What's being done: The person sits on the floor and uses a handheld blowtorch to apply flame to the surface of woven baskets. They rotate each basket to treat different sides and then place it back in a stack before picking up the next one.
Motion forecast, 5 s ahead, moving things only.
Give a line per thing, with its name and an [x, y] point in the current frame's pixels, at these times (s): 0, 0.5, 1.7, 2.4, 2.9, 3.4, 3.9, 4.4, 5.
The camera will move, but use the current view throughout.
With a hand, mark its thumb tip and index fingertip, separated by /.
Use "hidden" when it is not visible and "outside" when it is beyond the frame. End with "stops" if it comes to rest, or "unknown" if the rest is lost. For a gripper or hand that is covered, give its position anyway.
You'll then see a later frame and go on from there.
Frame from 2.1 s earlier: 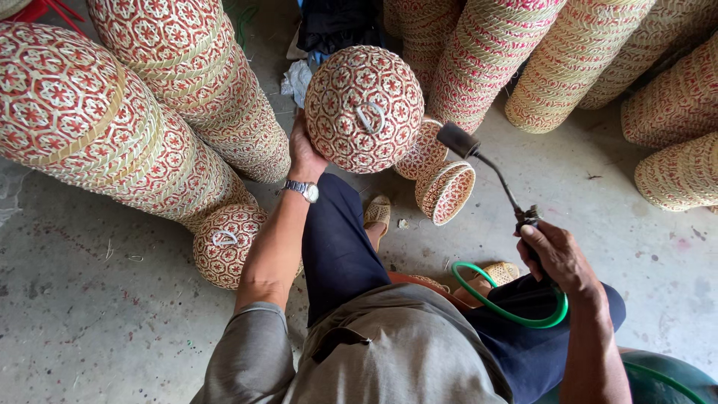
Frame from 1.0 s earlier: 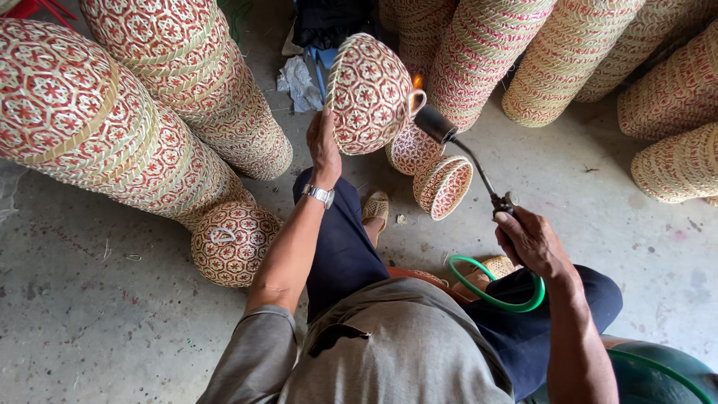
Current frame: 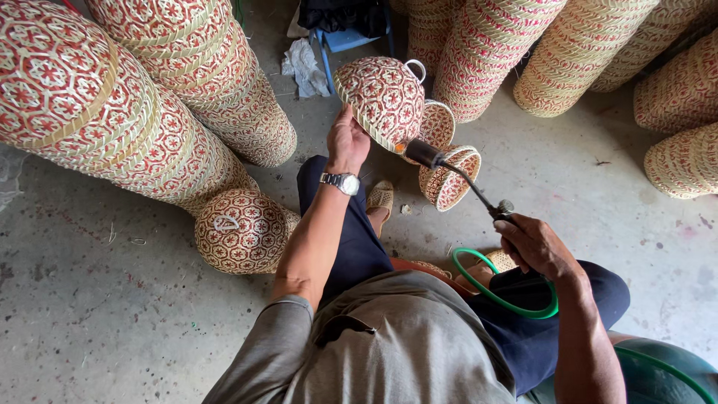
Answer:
blowtorch with green hose: [479, 194] [498, 172] [553, 139] [491, 174] [463, 177] [486, 198] [468, 165] [496, 206] [519, 195]
red-patterned woven dome basket: [380, 103] [366, 92] [462, 173] [443, 160] [424, 126] [390, 106] [426, 133] [397, 93] [398, 114]
left hand: [344, 104]/[356, 95] [386, 140]/[386, 131] [458, 204]/[456, 166] [394, 173]/[392, 171] [392, 167]/[382, 147] [374, 159]/[359, 138] [393, 173]/[396, 162] [358, 129]/[359, 119] [347, 110]/[347, 111]
right hand: [500, 218]/[508, 243] [513, 199]/[522, 224] [515, 180]/[530, 185] [502, 215]/[505, 223] [469, 216]/[481, 223] [492, 231]/[498, 241] [474, 209]/[482, 217] [505, 241]/[507, 260] [522, 226]/[519, 247]

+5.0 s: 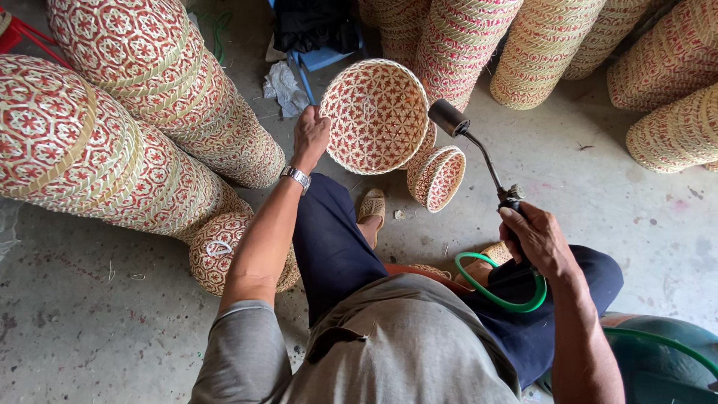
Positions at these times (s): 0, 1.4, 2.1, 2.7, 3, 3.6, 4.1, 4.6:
blowtorch with green hose: [496, 180] [522, 168] [532, 173] [541, 229] [554, 229] [578, 241] [579, 186] [603, 168]
red-patterned woven dome basket: [374, 117] [339, 149] [279, 108] [133, 253] [224, 244] [236, 237] [224, 248] [222, 259]
left hand: [323, 119]/[324, 120] [328, 105]/[328, 91] [281, 155]/[266, 143] [127, 308]/[63, 324] [220, 301]/[209, 280] [214, 234]/[195, 225] [228, 231]/[187, 218] [433, 181]/[432, 168]
right hand: [502, 210]/[503, 231] [547, 195]/[542, 212] [542, 202]/[531, 208] [528, 202]/[522, 207] [544, 207]/[535, 209] [565, 219]/[562, 227] [577, 206]/[566, 212] [588, 196]/[580, 195]

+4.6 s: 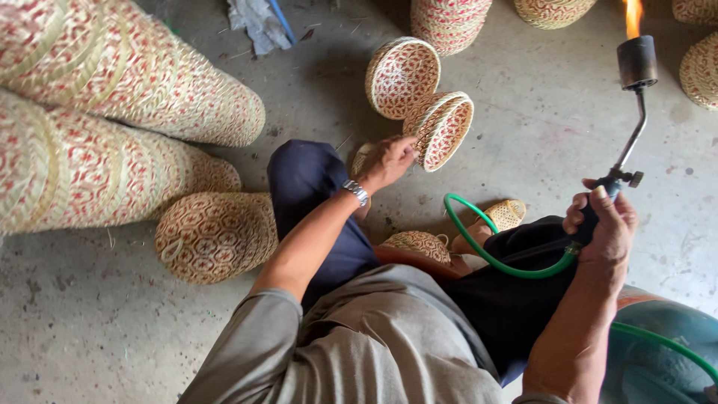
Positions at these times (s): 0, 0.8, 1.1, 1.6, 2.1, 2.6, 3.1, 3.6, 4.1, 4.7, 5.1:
blowtorch with green hose: [626, 151] [602, 119] [591, 134] [486, 193] [476, 199] [480, 194] [458, 193] [437, 196] [513, 163] [508, 160] [440, 201]
red-patterned woven dome basket: [445, 132] [416, 138] [409, 116] [356, 84] [352, 98] [358, 114] [372, 125] [387, 124] [421, 153] [432, 215] [406, 152]
left hand: [414, 154]/[414, 137] [386, 131]/[386, 108] [374, 139]/[363, 128] [333, 137]/[322, 124] [310, 142]/[285, 109] [311, 141]/[289, 102] [327, 140]/[310, 103] [346, 159]/[337, 134] [388, 209]/[381, 181] [382, 189]/[393, 173] [353, 176]/[358, 157]
right hand: [598, 189]/[589, 184] [573, 165]/[571, 156] [580, 173]/[565, 170] [495, 236]/[498, 257] [483, 235]/[483, 258] [489, 231]/[486, 247] [466, 228]/[470, 251] [453, 237]/[456, 255] [460, 199]/[480, 200] [486, 215]/[509, 210] [464, 247]/[467, 245]

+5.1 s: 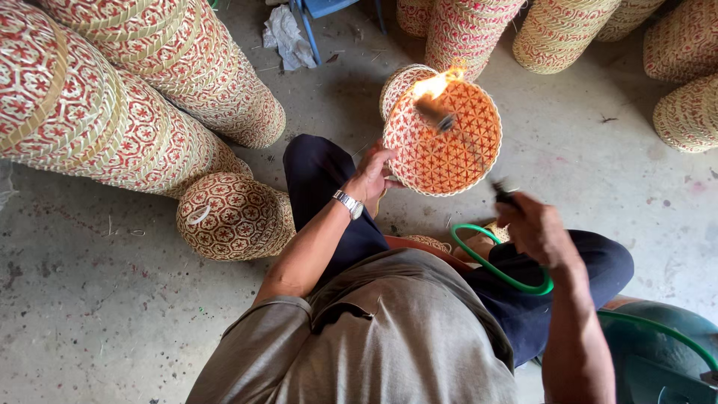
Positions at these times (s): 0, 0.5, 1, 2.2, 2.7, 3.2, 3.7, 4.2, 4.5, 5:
blowtorch with green hose: [480, 165] [452, 145] [478, 154] [484, 157] [500, 148] [476, 147] [516, 157] [537, 136] [483, 89] [516, 85]
red-patterned woven dome basket: [442, 137] [423, 111] [371, 72] [378, 69] [390, 80] [414, 108] [399, 110] [398, 130] [432, 164] [451, 150]
left hand: [396, 151]/[398, 139] [386, 150]/[385, 131] [367, 122]/[366, 114] [359, 120]/[342, 103] [357, 115]/[346, 98] [373, 117]/[371, 105] [365, 86]/[343, 83] [371, 97]/[356, 111] [434, 128]/[418, 120] [405, 182]/[401, 161]
right hand: [501, 203]/[501, 207] [461, 189]/[471, 192] [482, 192]/[488, 198] [494, 189]/[497, 200] [506, 178]/[510, 199] [487, 179]/[492, 198] [524, 189]/[522, 212] [521, 181]/[533, 191] [464, 150]/[499, 126] [506, 133]/[528, 130]

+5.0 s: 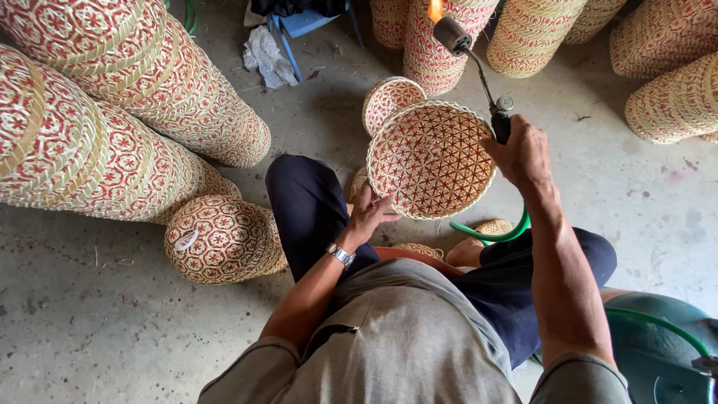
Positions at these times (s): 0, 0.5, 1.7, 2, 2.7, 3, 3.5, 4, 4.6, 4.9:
blowtorch with green hose: [488, 92] [442, 151] [475, 157] [446, 133] [492, 173] [492, 146] [468, 158] [495, 175] [478, 169] [464, 169]
red-patterned woven dome basket: [431, 159] [404, 117] [353, 82] [383, 94] [352, 79] [366, 87] [372, 102] [345, 101] [342, 90] [368, 96]
left hand: [389, 194]/[384, 173] [373, 159]/[356, 140] [333, 137]/[322, 127] [355, 141]/[341, 124] [303, 103]/[304, 97] [317, 103]/[316, 95] [321, 113]/[319, 112] [304, 49]/[304, 37] [360, 73]/[349, 44] [350, 91]/[349, 71]
right hand: [483, 139]/[504, 135] [452, 187]/[463, 186] [482, 193]/[487, 208] [453, 170]/[461, 181] [509, 207]/[511, 229] [504, 182]/[506, 202] [484, 200]/[485, 211] [515, 212]/[505, 222] [494, 203]/[495, 226] [483, 196]/[489, 221]

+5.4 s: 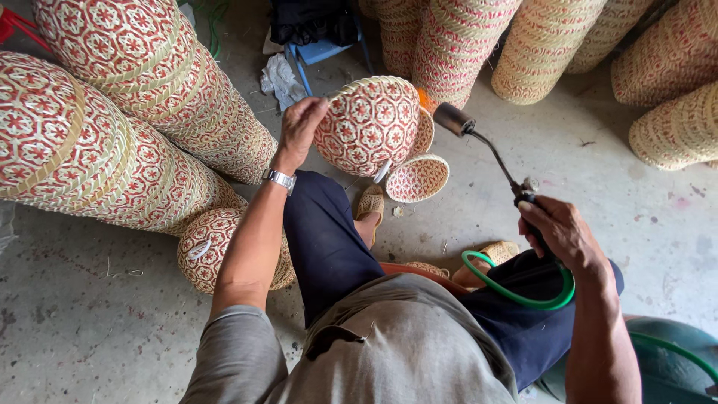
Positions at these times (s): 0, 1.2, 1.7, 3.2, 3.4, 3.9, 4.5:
blowtorch with green hose: [507, 174] [488, 179] [473, 187] [504, 183] [521, 174] [500, 193] [501, 180]
red-patterned woven dome basket: [366, 126] [360, 96] [356, 85] [366, 104] [372, 111] [374, 112] [364, 94]
left hand: [323, 105]/[327, 116] [306, 122]/[321, 109] [301, 107]/[305, 97] [314, 115]/[325, 107] [324, 104]/[334, 112] [327, 112]/[338, 107] [307, 117]/[317, 103]
right hand: [520, 205]/[523, 228] [500, 216]/[502, 235] [498, 215]/[502, 238] [520, 216]/[521, 237] [537, 203]/[539, 228] [518, 221]/[526, 243] [520, 210]/[523, 232]

